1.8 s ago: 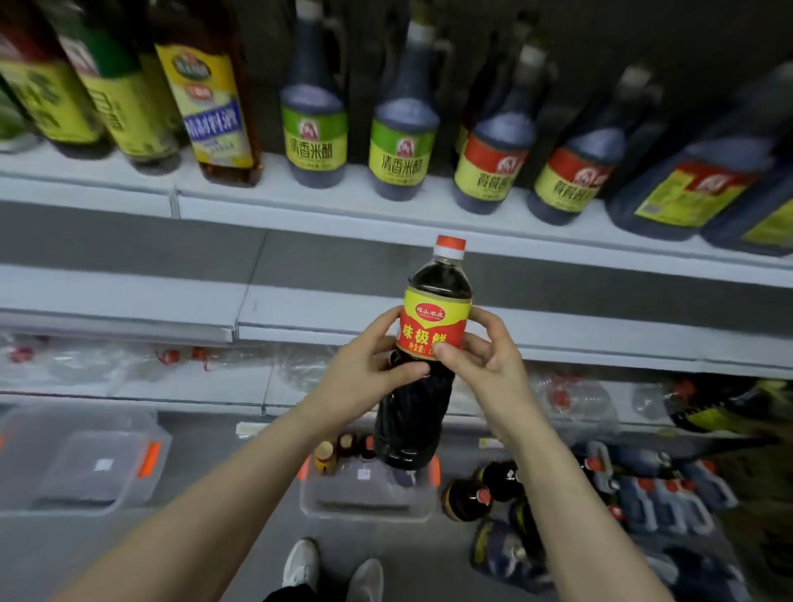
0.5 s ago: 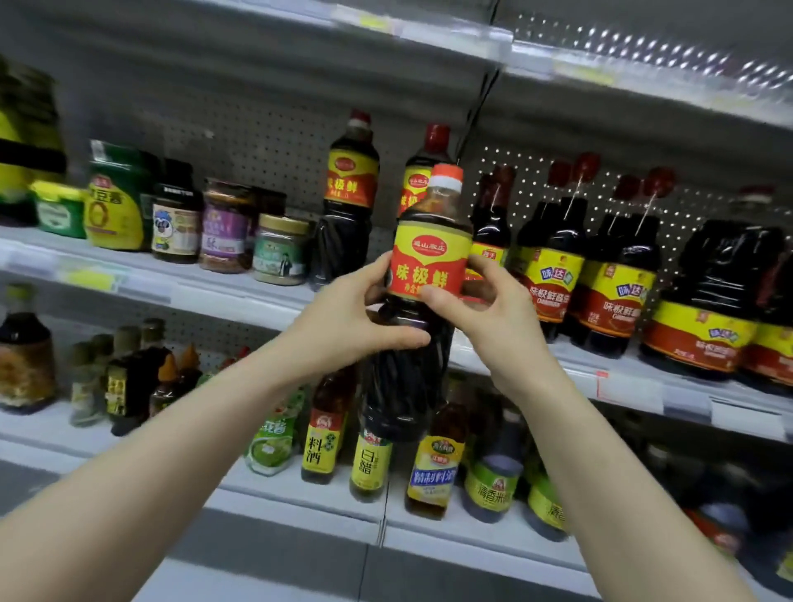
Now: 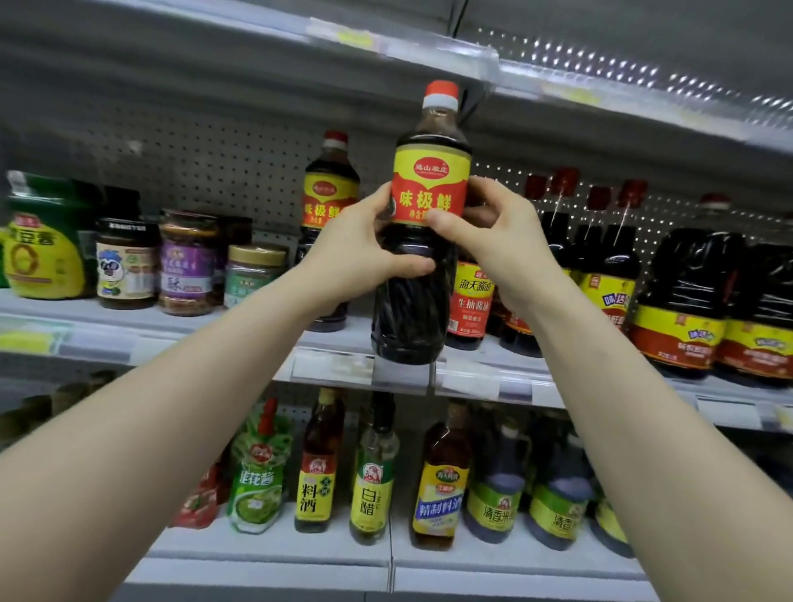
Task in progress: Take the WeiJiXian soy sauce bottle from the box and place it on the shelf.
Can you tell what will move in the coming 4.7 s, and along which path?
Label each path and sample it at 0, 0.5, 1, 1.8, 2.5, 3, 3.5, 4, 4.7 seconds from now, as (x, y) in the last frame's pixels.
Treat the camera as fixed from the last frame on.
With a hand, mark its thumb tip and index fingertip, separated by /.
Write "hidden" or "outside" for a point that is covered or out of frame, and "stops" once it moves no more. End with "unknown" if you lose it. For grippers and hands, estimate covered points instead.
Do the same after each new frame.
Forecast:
WeiJiXian soy sauce bottle with red cap: (423, 226) (420, 231) (416, 240) (412, 246) (410, 246) (408, 245) (407, 245) (398, 264) (398, 264)
left hand: (428, 265)/(412, 185) (427, 261)/(409, 182) (426, 265)/(408, 195) (424, 269)/(399, 210) (398, 312)/(383, 247) (396, 306)/(381, 250) (391, 306)/(386, 259) (431, 321)/(427, 274) (644, 520)/(629, 474)
right hand: (429, 216)/(451, 183) (415, 225)/(439, 186) (412, 230)/(439, 190) (411, 241)/(434, 203) (402, 312)/(416, 275) (400, 302)/(424, 268) (399, 301)/(424, 270) (446, 322)/(455, 288) (665, 522)/(655, 481)

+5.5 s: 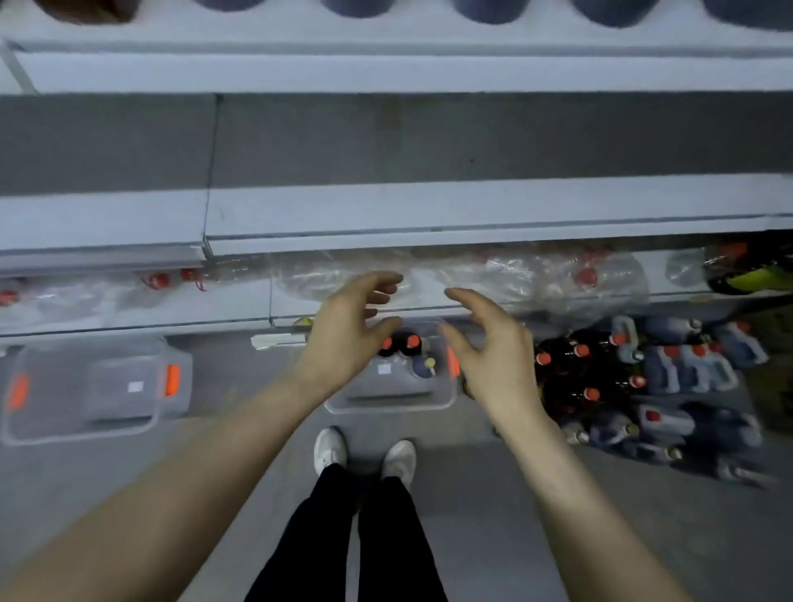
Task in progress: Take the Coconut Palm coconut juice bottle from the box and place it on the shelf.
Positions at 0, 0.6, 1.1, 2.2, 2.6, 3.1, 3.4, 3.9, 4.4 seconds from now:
red and yellow squeeze bottle: (338, 354) (338, 354) (338, 354) (344, 366) (359, 368) (362, 355) (364, 356) (380, 331) (424, 229)
left hand: (396, 320)/(400, 279) (377, 385)/(374, 356) (347, 389)/(338, 362) (335, 387)/(345, 366) (354, 393)/(356, 365) (375, 362)/(377, 350) (368, 353)/(368, 346) (364, 332)/(362, 295) (408, 275)/(373, 137)
right hand: (445, 326)/(446, 292) (407, 383)/(406, 360) (369, 384)/(369, 365) (343, 385)/(358, 369) (360, 372)/(375, 358) (377, 318)/(380, 322) (379, 364)/(383, 346) (398, 337)/(402, 312) (462, 232)/(470, 187)

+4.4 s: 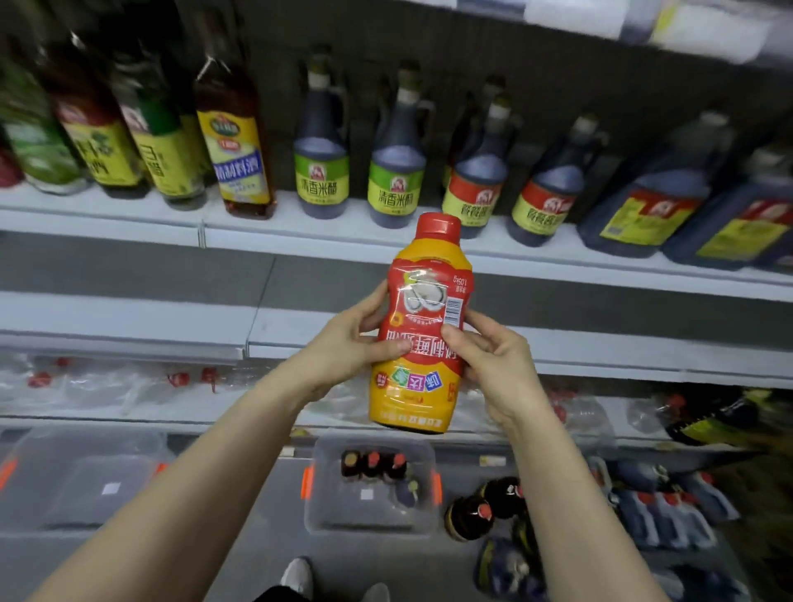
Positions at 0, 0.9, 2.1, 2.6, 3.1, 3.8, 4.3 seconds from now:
red and yellow squeeze bottle: (423, 326) (140, 150) outside outside outside hidden hidden
left hand: (413, 347)/(399, 279) (100, 169)/(58, 52) outside unknown
right hand: (443, 330)/(448, 308) (128, 158)/(170, 108) outside outside unknown

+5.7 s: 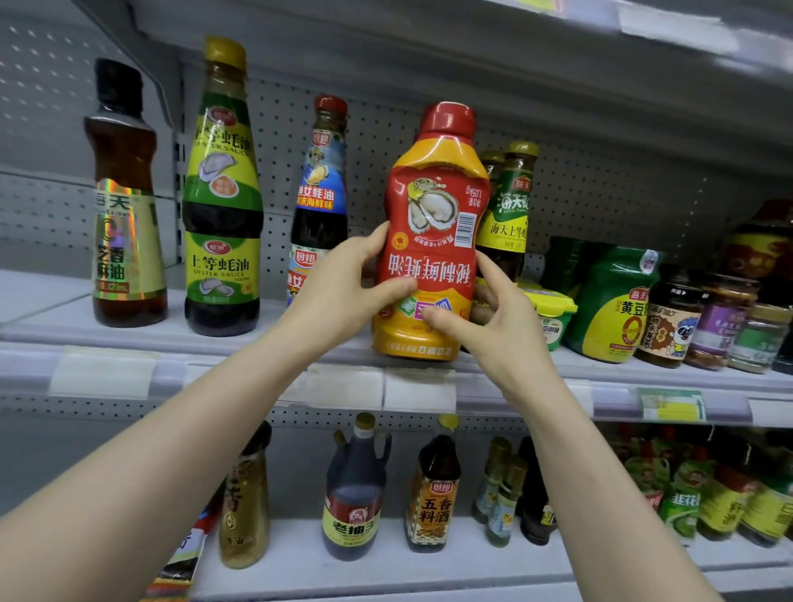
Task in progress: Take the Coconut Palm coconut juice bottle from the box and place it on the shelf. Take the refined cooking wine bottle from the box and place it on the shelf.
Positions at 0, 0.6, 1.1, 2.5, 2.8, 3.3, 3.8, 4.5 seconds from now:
left hand: (414, 282)/(395, 218) (417, 323)/(397, 256) (407, 320)/(392, 256) (407, 311)/(388, 219) (407, 308)/(390, 219) (404, 308)/(389, 228) (547, 343)/(556, 290) outside
right hand: (419, 308)/(459, 244) (426, 329)/(457, 275) (421, 327)/(447, 273) (413, 318)/(456, 235) (415, 314)/(456, 235) (418, 318)/(453, 240) (548, 353)/(550, 309) outside

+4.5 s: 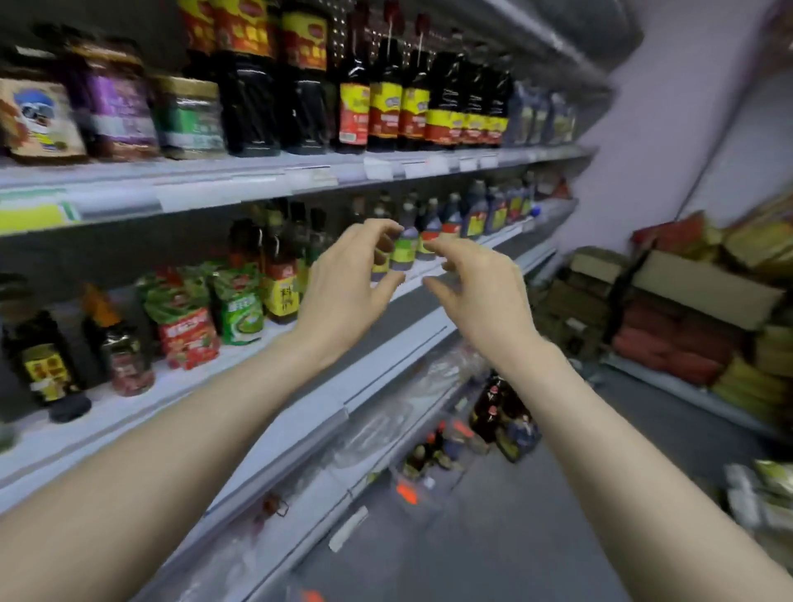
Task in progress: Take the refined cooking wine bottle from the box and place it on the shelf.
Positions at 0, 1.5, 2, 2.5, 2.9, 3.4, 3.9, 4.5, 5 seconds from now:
small dark jug with gold cap and red-yellow label: hidden (461, 449) (461, 449) (461, 449) (461, 449) (461, 449) (461, 449) (469, 445) (477, 410)
left hand: (402, 273)/(398, 231) (528, 263)/(527, 248) (506, 293)/(498, 282) (479, 353)/(469, 342) (476, 411)/(465, 401) (468, 447)/(458, 439) (465, 462)/(454, 452) (470, 458)/(457, 448) (481, 427)/(462, 414)
right hand: (426, 279)/(425, 242) (537, 261)/(535, 250) (512, 287)/(505, 279) (496, 345)/(486, 337) (489, 400)/(480, 390) (479, 442)/(470, 428) (470, 452)/(469, 447) (471, 436)/(477, 439) (481, 391)/(486, 400)

